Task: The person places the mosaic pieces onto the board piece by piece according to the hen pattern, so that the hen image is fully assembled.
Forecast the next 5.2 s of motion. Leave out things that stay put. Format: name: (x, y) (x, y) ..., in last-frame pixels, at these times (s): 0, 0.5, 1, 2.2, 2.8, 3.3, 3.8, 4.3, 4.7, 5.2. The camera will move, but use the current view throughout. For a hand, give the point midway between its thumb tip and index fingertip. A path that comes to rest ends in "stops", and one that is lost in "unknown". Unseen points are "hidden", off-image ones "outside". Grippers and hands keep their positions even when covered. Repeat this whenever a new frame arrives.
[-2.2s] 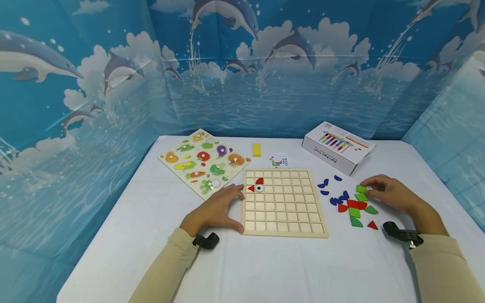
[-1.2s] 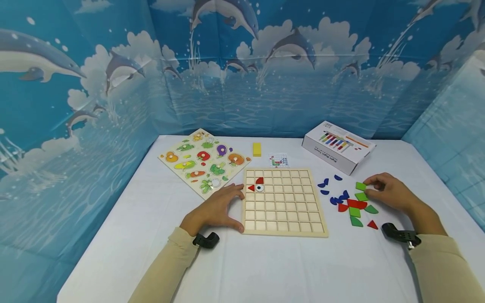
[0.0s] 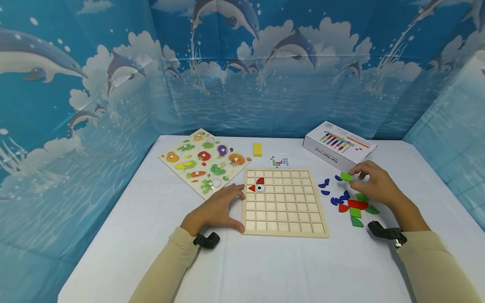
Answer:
light green square tile: (346, 177) (305, 178) (274, 184) (262, 195) stops
right hand: (356, 181) (315, 179) (284, 185) (272, 196) (271, 197) (271, 197) (270, 197) (272, 195) (301, 190) (367, 192)

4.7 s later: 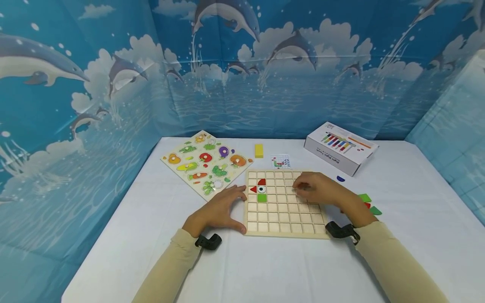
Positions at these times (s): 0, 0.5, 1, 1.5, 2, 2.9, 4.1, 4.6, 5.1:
light green square tile: (365, 198) (365, 198) (365, 198) (364, 198) (364, 198) (365, 196) (365, 196) (365, 193) (359, 190)
right hand: (302, 191) (369, 193) (371, 198) (373, 199) (373, 200) (376, 198) (375, 198) (375, 195) (369, 193)

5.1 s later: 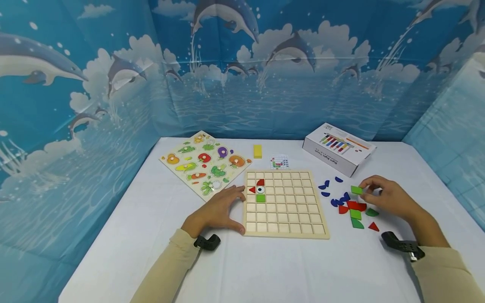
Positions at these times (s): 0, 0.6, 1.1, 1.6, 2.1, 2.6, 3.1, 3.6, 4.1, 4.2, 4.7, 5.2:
light green square tile: (357, 190) (323, 187) (292, 193) (267, 202) (262, 206) stops
right hand: (367, 193) (333, 189) (303, 194) (279, 203) (273, 207) (273, 207) (273, 207) (272, 208) (272, 208) (272, 207) (274, 205) (300, 201)

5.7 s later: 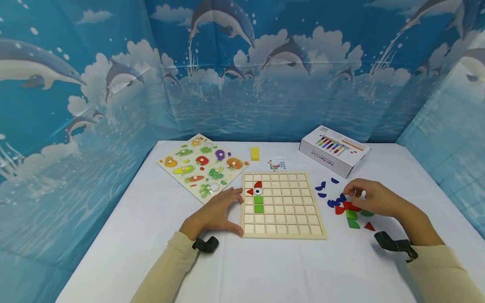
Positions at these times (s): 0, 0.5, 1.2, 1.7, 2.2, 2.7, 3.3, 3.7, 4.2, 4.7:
dark green quarter-circle tile: (367, 213) (368, 213) (368, 206) (368, 206) (368, 206) (368, 205) (368, 204) (356, 201) (320, 195) (282, 205)
right hand: (353, 200) (373, 212) (376, 209) (377, 210) (377, 210) (377, 209) (377, 207) (365, 203) (330, 197) (293, 207)

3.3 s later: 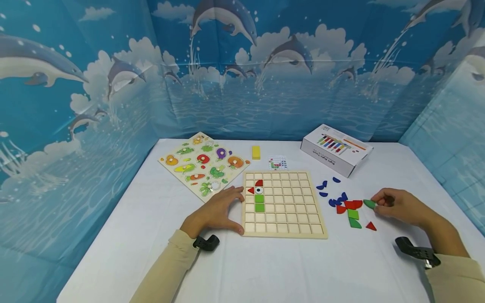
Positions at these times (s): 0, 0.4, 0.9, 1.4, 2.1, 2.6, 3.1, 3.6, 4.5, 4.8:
dark green quarter-circle tile: (370, 204) (358, 201) (322, 195) (283, 204) (262, 216) stops
right hand: (379, 207) (367, 203) (331, 197) (294, 206) (273, 218) (272, 218) (272, 218) (272, 219) (309, 202) (341, 202)

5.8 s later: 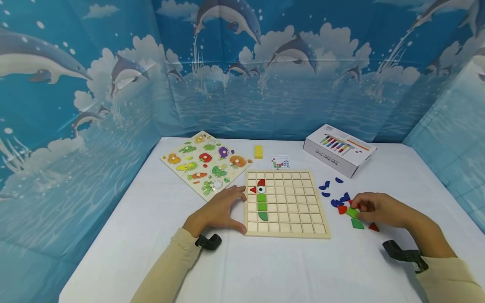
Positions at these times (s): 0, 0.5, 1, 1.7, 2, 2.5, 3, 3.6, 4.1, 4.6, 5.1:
light green square tile: (352, 212) (351, 211) (351, 210) (351, 208) (347, 206) (324, 203) (297, 208) (276, 216) stops
right hand: (360, 214) (360, 213) (361, 213) (362, 211) (357, 209) (335, 205) (308, 209) (286, 217) stops

